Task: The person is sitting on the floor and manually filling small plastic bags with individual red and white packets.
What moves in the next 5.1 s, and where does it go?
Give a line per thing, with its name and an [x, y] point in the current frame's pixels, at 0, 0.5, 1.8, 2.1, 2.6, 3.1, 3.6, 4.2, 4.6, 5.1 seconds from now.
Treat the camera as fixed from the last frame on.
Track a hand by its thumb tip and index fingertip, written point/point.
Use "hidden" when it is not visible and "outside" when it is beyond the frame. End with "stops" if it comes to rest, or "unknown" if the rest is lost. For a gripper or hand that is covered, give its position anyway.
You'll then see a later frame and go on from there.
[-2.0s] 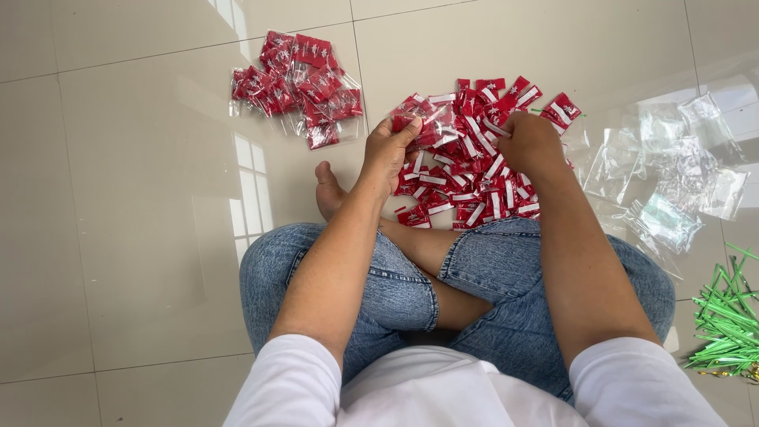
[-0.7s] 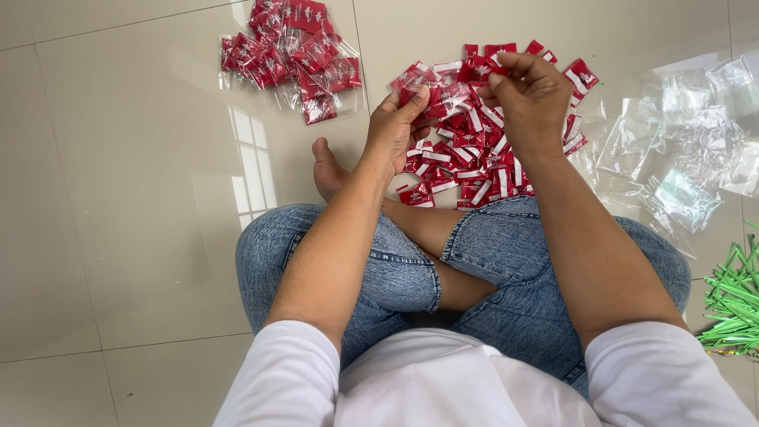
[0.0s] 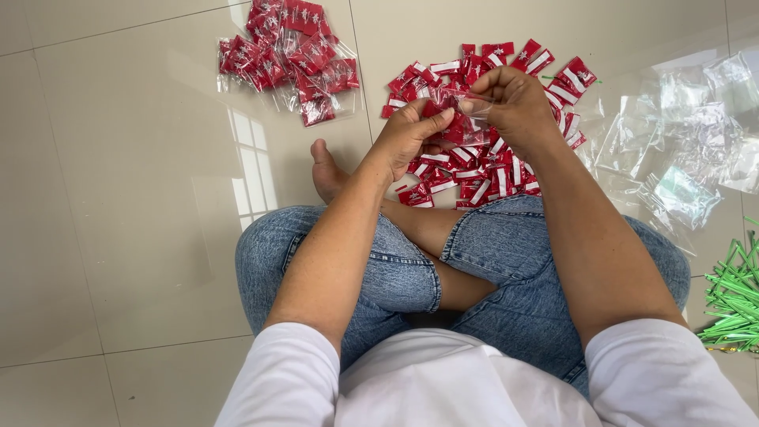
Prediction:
clear plastic bag: [455, 116] [457, 116] [455, 109] [455, 110] [458, 111] [454, 108] [442, 142] [327, 47] stops
clear plastic bag: hidden hidden hidden hidden hidden hidden hidden hidden [597, 160] [577, 66]
red and white packet: [463, 100] [456, 106] [448, 102] [447, 105] [448, 105] [443, 107] [434, 142] hidden hidden hidden
left hand: [448, 115]/[450, 111] [442, 109]/[448, 103] [447, 119]/[447, 101] [443, 114]/[443, 97] [443, 116]/[439, 97] [439, 110]/[436, 98] [386, 84]/[355, 67] [347, 72]/[319, 60] [358, 82]/[344, 68] [434, 101]/[428, 79]
right hand: [465, 105]/[474, 92] [466, 104]/[471, 104] [465, 109]/[465, 113] [460, 123]/[466, 118] [463, 118]/[464, 117] [480, 111]/[468, 99] [456, 139]/[452, 125] [629, 119]/[659, 118] [612, 153]/[628, 153] [597, 82]/[594, 84]

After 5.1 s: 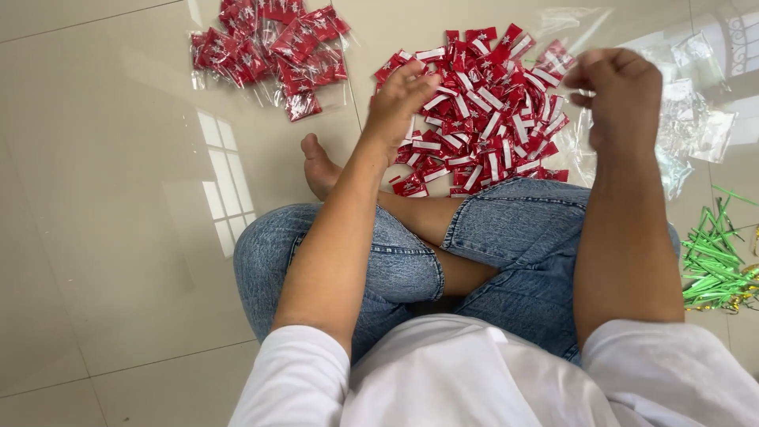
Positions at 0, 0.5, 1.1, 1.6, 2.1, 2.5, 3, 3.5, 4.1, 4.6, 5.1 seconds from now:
clear plastic bag: [569, 43] [464, 94] [448, 121] [445, 125] [442, 116] [424, 102] [392, 108] [380, 93] [377, 91] [408, 88] [452, 86]
red and white packet: hidden hidden hidden hidden hidden hidden hidden [471, 110] [429, 96] [412, 97] [454, 85]
left hand: [434, 84]/[423, 64] [435, 87]/[436, 80] [437, 116]/[432, 57] [437, 113]/[425, 61] [425, 123]/[432, 106] [421, 78]/[371, 69] [369, 82]/[365, 80] [357, 68]/[377, 72] [354, 69]/[356, 67] [378, 62]/[394, 36] [416, 79]/[427, 64]
right hand: [589, 57]/[586, 59] [487, 96]/[501, 69] [461, 105]/[455, 98] [453, 113]/[450, 103] [455, 110]/[455, 103] [452, 114]/[437, 96] [456, 128]/[436, 117] [465, 130]/[475, 106] [434, 109]/[438, 111] [431, 110]/[434, 108] [465, 82]/[478, 80]

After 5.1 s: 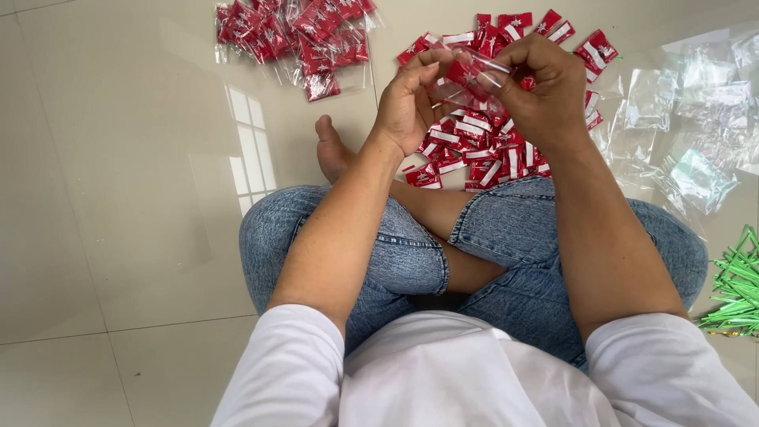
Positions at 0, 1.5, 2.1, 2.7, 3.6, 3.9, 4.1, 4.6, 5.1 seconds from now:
clear plastic bag: [467, 79] [439, 55] [437, 50] [435, 54] [443, 56] [446, 59] [461, 62] [461, 74] [465, 76]
red and white packet: [470, 78] [441, 70] [438, 67] [439, 69] [445, 71] [448, 72] [455, 79] [457, 90] [459, 94]
red and white packet: hidden [507, 78] [512, 42] [503, 50] [524, 39] [498, 50] [498, 47] [478, 66] [476, 65]
left hand: [431, 69]/[443, 55] [411, 52]/[415, 56] [410, 50]/[414, 52] [413, 52]/[417, 55] [418, 57]/[427, 50] [428, 60]/[438, 54] [435, 65]/[441, 64] [440, 73]/[436, 74] [445, 77]/[445, 71]
right hand: [481, 76]/[495, 74] [510, 92]/[507, 81] [514, 47]/[532, 41] [520, 53]/[525, 40] [516, 54]/[525, 23] [506, 57]/[507, 41] [506, 58]/[514, 37] [493, 82]/[480, 73] [496, 72]/[499, 47]

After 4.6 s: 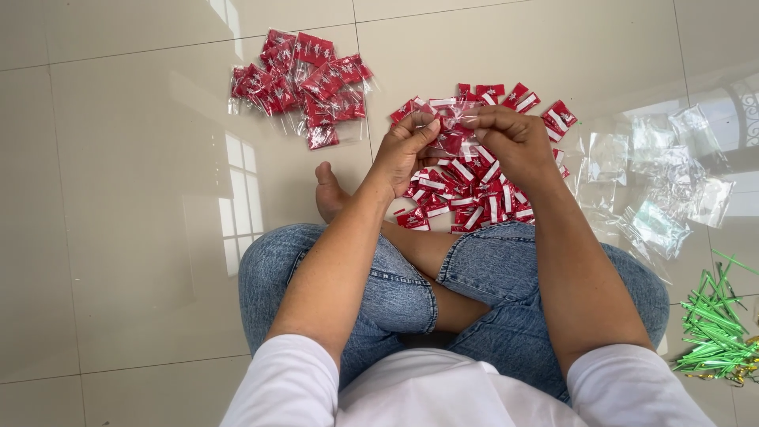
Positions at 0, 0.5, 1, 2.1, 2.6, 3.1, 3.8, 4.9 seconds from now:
clear plastic bag: [452, 126] [456, 128] [457, 136] [456, 132] [459, 141] [449, 142] [430, 126] [437, 125]
red and white packet: [448, 139] [450, 143] [453, 147] [448, 143] [452, 150] [448, 149] [422, 133] [430, 135]
red and white packet: [467, 120] [465, 119] [464, 127] [462, 129] [459, 133] [454, 138] [427, 119] [435, 122]
red and white packet: hidden hidden hidden hidden hidden hidden [474, 144] [472, 112]
left hand: [434, 124]/[430, 124] [439, 128]/[438, 123] [447, 136]/[450, 130] [439, 132]/[438, 131] [452, 139]/[450, 131] [452, 134]/[451, 128] [415, 116]/[413, 115] [425, 119]/[427, 116]
right hand: [480, 134]/[469, 126] [483, 126]/[485, 106] [480, 128]/[475, 114] [488, 139]/[481, 118] [472, 143]/[473, 130] [468, 164]/[470, 156] [471, 180]/[475, 156] [486, 121]/[481, 107]

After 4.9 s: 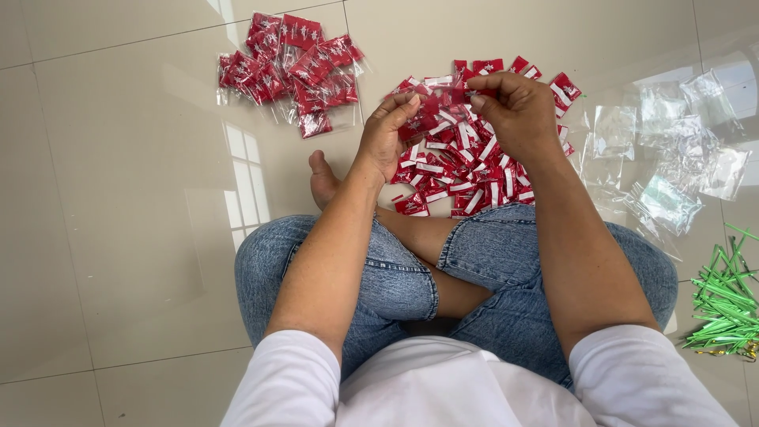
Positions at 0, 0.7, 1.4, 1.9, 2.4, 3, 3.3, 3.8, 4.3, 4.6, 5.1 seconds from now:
clear plastic bag: [427, 107] [449, 128] [446, 132] [447, 132] [439, 120] [444, 113] [449, 116] [443, 119] [436, 109] [452, 149] [308, 60]
red and white packet: [461, 91] [460, 118] [449, 127] [443, 132] [434, 120] [437, 114] [439, 112] [435, 116] [428, 110] [448, 150] hidden
left hand: [413, 102]/[416, 99] [431, 116]/[431, 114] [433, 122]/[432, 120] [431, 126]/[431, 117] [423, 118]/[418, 109] [424, 110]/[421, 98] [437, 123]/[434, 111] [433, 121]/[430, 112] [414, 102]/[420, 105] [387, 94]/[372, 83] [317, 79]/[288, 70]
right hand: [477, 100]/[470, 85] [466, 114]/[473, 105] [454, 121]/[457, 122] [456, 123]/[462, 128] [456, 118]/[456, 121] [455, 118]/[455, 113] [456, 116]/[461, 119] [444, 127]/[453, 129] [452, 108]/[451, 88] [467, 145]/[457, 129] [474, 112]/[476, 96]

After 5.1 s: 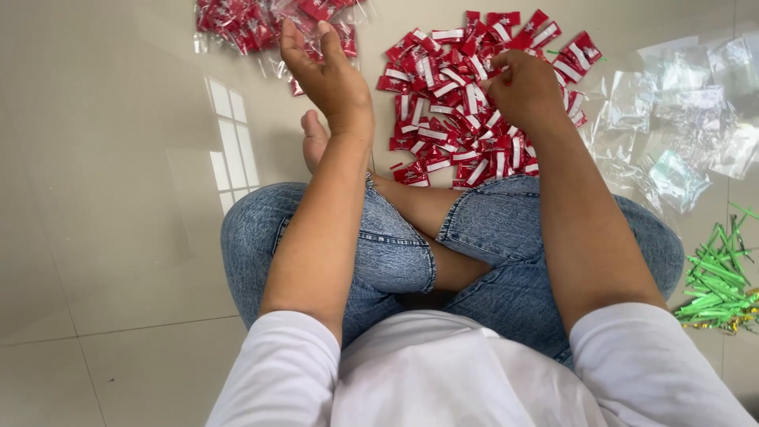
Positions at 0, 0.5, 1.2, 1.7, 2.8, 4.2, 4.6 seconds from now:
clear plastic bag: hidden hidden [655, 79] [463, 91] [451, 92] [448, 82] [449, 89]
left hand: [323, 33]/[290, 22] [357, 46]/[350, 30] [422, 70]/[423, 58] [437, 93]/[435, 88] [449, 82]/[450, 67] [435, 105]/[449, 45] [436, 111]/[435, 70]
right hand: [492, 81]/[496, 63] [582, 131]/[620, 132] [659, 88]/[671, 70] [487, 82]/[482, 73] [456, 94]/[456, 95] [463, 88]/[454, 64] [477, 75]/[462, 78]

